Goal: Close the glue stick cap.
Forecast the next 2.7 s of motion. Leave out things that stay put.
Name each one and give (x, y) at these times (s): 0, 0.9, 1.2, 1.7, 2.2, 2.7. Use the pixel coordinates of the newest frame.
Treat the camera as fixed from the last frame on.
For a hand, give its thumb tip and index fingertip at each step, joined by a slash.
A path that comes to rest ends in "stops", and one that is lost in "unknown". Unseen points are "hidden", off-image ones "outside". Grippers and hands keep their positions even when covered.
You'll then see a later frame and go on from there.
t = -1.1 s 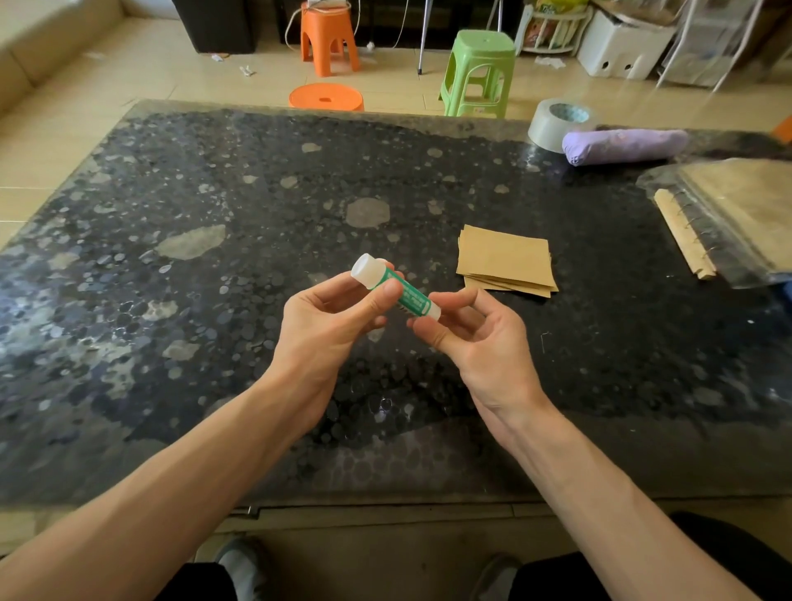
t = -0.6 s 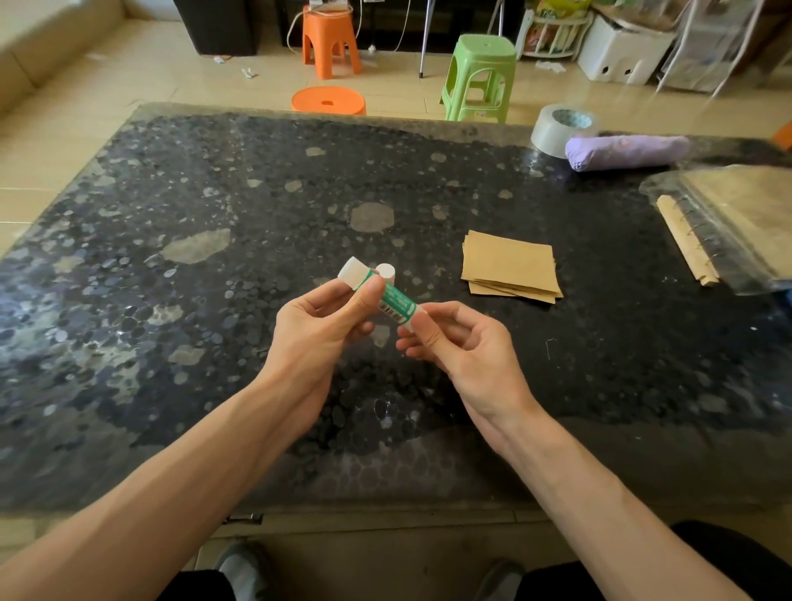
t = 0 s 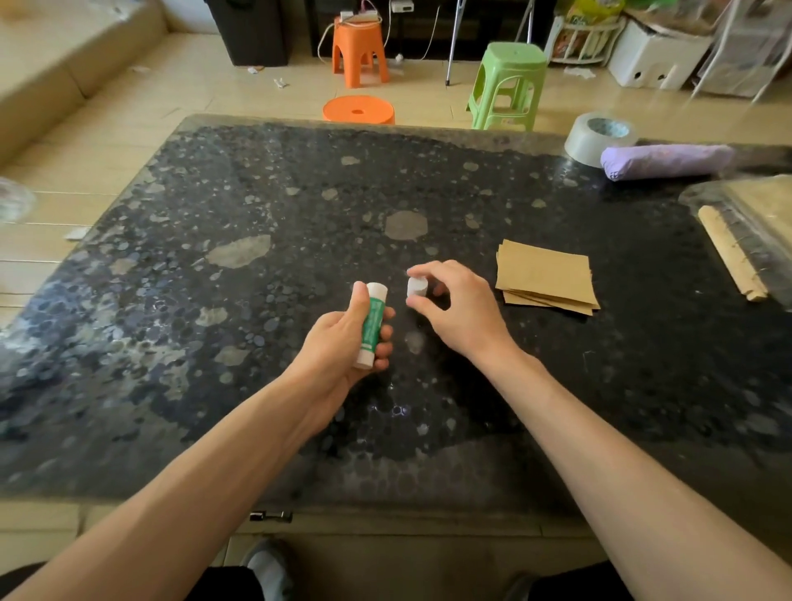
green and white glue stick: (371, 326) (430, 329) (433, 330) (432, 333) (451, 319) (445, 287)
white glue stick cap: (417, 288) (466, 311) (463, 309) (462, 314) (479, 295) (447, 264)
left hand: (362, 282)/(395, 316) (439, 332)/(444, 327) (441, 330)/(449, 330) (438, 333)/(447, 330) (463, 331)/(461, 312) (454, 292)/(443, 270)
right hand: (409, 299)/(410, 273) (471, 315)/(467, 290) (473, 312)/(466, 288) (471, 317)/(466, 291) (480, 307)/(478, 270) (461, 341)/(472, 280)

